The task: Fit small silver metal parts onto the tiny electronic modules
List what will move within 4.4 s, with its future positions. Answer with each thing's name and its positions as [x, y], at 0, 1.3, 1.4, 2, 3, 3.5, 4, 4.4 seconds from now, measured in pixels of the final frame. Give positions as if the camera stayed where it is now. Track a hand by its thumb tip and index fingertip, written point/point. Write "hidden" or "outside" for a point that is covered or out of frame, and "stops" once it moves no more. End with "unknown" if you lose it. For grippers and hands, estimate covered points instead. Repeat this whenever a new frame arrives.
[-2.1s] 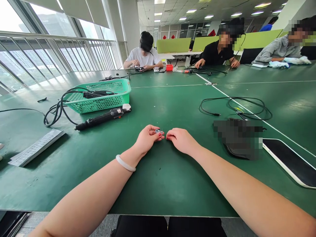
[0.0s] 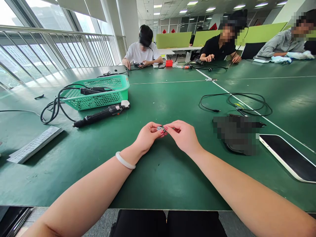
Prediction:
tiny electronic module: [160, 129] [165, 127] [165, 127] [162, 131] [99, 148] [101, 149] [102, 149] hidden
left hand: [167, 130]/[160, 128] [165, 136]/[164, 126] [165, 136]/[164, 126] [161, 127]/[162, 128] [100, 147]/[98, 144] [101, 149]/[100, 148] [102, 146]/[104, 142] [157, 131]/[160, 128]
right hand: [166, 127]/[163, 128] [168, 129]/[165, 125] [168, 129]/[165, 126] [163, 132]/[162, 131] [161, 134]/[163, 127] [163, 132]/[164, 125] [163, 132]/[164, 126] [165, 133]/[162, 129]

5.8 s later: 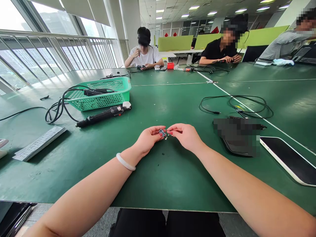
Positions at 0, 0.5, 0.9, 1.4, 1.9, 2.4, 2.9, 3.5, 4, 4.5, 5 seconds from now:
left hand: [166, 135]/[166, 128] [169, 139]/[169, 125] [169, 136]/[169, 124] [168, 138]/[171, 127] [161, 130]/[162, 125] [161, 132]/[163, 126] [163, 136]/[165, 127] [163, 135]/[165, 127] [164, 135]/[165, 127] [166, 138]/[169, 134] [165, 139]/[167, 137]
right hand: [171, 132]/[167, 132] [165, 131]/[165, 129] [164, 129]/[165, 129] [164, 133]/[167, 129] [177, 124]/[173, 125] [169, 130]/[167, 133] [171, 134]/[170, 137] [172, 132]/[170, 135] [173, 130]/[171, 134] [167, 132]/[165, 137] [166, 134]/[165, 139]

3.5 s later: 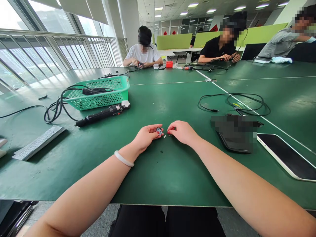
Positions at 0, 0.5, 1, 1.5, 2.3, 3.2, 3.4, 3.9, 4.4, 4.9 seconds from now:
tiny black piece: [161, 151] [161, 151] [161, 151] [161, 151] [161, 151] [161, 151] [161, 151] [161, 151] [161, 151] [164, 133]
left hand: [161, 133]/[163, 125] [162, 133]/[164, 126] [164, 136]/[167, 132] [163, 137]/[166, 135] [161, 136]/[166, 134] [161, 134]/[166, 132] [162, 135]/[167, 133] [158, 131]/[163, 129] [156, 129]/[158, 127] [158, 130]/[162, 127]
right hand: [170, 130]/[169, 133] [172, 128]/[170, 132] [165, 130]/[163, 136] [165, 132]/[163, 137] [165, 130]/[162, 135] [164, 130]/[162, 134] [164, 130]/[162, 134] [173, 128]/[169, 132] [163, 149]/[162, 147] [166, 134]/[164, 135]

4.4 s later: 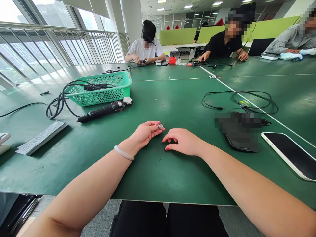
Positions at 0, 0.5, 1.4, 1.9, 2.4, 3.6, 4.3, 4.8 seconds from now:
tiny black piece: [164, 149] [167, 129] hidden hidden hidden hidden hidden hidden
left hand: [159, 126]/[161, 124] [161, 127]/[165, 124] [167, 128]/[168, 125] [167, 130]/[166, 125] [165, 130]/[165, 125] [162, 128]/[164, 124] [165, 129]/[164, 125] [166, 129]/[164, 125]
right hand: [165, 146]/[165, 144] [169, 131]/[167, 132] [170, 127]/[166, 129] [178, 127]/[177, 131] [174, 130]/[173, 134] [174, 127]/[172, 131] [171, 131]/[170, 134] [174, 125]/[173, 130]

